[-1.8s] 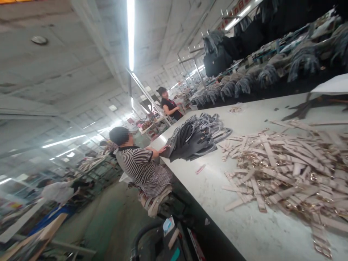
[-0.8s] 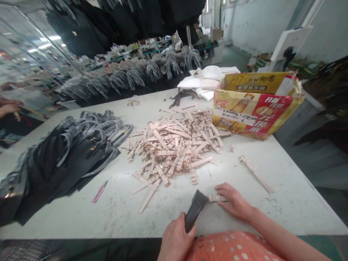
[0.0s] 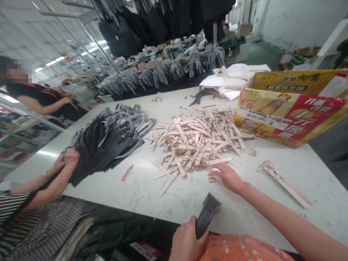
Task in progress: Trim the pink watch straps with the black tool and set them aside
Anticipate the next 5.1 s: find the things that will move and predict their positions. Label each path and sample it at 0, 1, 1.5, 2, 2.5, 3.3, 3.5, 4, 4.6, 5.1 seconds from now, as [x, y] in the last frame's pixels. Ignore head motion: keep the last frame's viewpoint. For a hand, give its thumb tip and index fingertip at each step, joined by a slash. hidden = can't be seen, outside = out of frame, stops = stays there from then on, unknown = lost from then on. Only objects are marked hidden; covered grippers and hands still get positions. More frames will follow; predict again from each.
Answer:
black trimming tool: [207, 214] [205, 214] [207, 210] [208, 210] [208, 210] [206, 212] [208, 214] [214, 211] [214, 209] [208, 208]
pink watch strap: [219, 162] [227, 201] [229, 205] [229, 204] [229, 205] [229, 204] [229, 204] [234, 204] stops
left hand: [203, 232]/[198, 231] [202, 234]/[196, 232] [203, 226]/[199, 225] [205, 224]/[200, 225] [204, 226]/[200, 225] [203, 229]/[197, 227] [204, 230]/[199, 227] [208, 226]/[204, 222] [208, 224]/[203, 221] [202, 223]/[198, 221]
right hand: [216, 175]/[214, 168] [229, 204]/[223, 198] [227, 208]/[223, 204] [233, 208]/[231, 205] [226, 207]/[224, 207] [226, 201]/[227, 204] [226, 201]/[226, 204] [226, 200]/[227, 203] [226, 200]/[227, 203] [233, 209]/[226, 200]

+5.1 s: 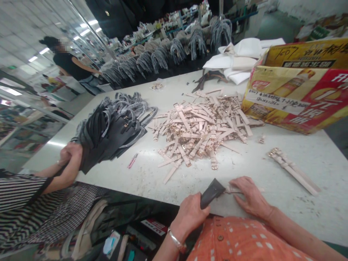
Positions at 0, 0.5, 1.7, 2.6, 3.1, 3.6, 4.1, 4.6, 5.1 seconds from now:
black trimming tool: [212, 194] [222, 199] [227, 191] [217, 187] [204, 195] [201, 199] [206, 199] [210, 195] [210, 196]
pink watch strap: [237, 190] [239, 191] [241, 187] [239, 184] [283, 167] [291, 171] stops
pink watch strap: [214, 159] [214, 159] [214, 159] [214, 159] [214, 159] [212, 162] [227, 188] [232, 187] [230, 188]
left hand: [206, 207]/[202, 205] [215, 216]/[211, 207] [220, 204]/[215, 198] [212, 201]/[207, 198] [200, 211]/[196, 208] [199, 217]/[195, 215] [201, 215]/[198, 213] [204, 209]/[200, 207] [205, 209]/[201, 207]
right hand: [236, 194]/[230, 186] [237, 194]/[232, 188] [243, 194]/[233, 176] [247, 186]/[240, 175] [274, 166]/[270, 157] [210, 164]/[209, 161] [227, 189]/[225, 188] [234, 189]/[230, 187] [227, 188]/[225, 189]

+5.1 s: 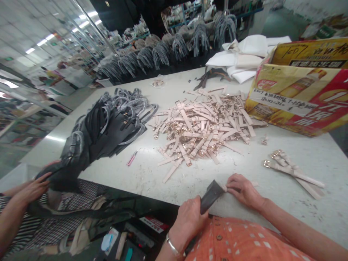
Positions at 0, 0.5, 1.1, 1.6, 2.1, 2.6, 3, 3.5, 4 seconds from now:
black trimming tool: [210, 196] [210, 196] [211, 196] [212, 193] [210, 195] [218, 197] [224, 193] [216, 195] [214, 183]
pink watch strap: [231, 189] [232, 188] [231, 188] [233, 190] [233, 189] [237, 190] [240, 189] [236, 187] [233, 185]
left hand: [206, 210]/[201, 208] [205, 211]/[201, 209] [207, 210]/[201, 210] [207, 205]/[202, 204] [207, 210]/[202, 208] [210, 210]/[207, 206] [216, 208]/[212, 200] [210, 208]/[205, 201] [210, 196]/[205, 194]
right hand: [228, 189]/[226, 190] [227, 186]/[228, 188] [230, 188]/[226, 184] [231, 193]/[224, 183] [236, 193]/[232, 189] [237, 194]/[232, 189] [237, 193]/[233, 190] [237, 191]/[233, 187] [238, 190]/[234, 187]

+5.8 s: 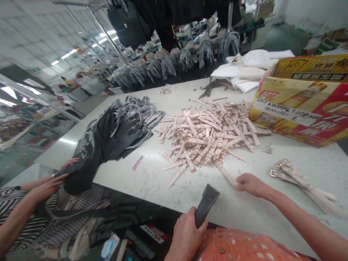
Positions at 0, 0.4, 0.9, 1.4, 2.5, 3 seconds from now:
black trimming tool: [206, 204] [212, 203] [218, 203] [220, 201] [219, 202] [223, 206]
left hand: [203, 222]/[199, 221] [209, 219]/[204, 216] [215, 218]/[208, 217] [216, 216]/[209, 214] [215, 217]/[209, 216] [217, 221]/[212, 220]

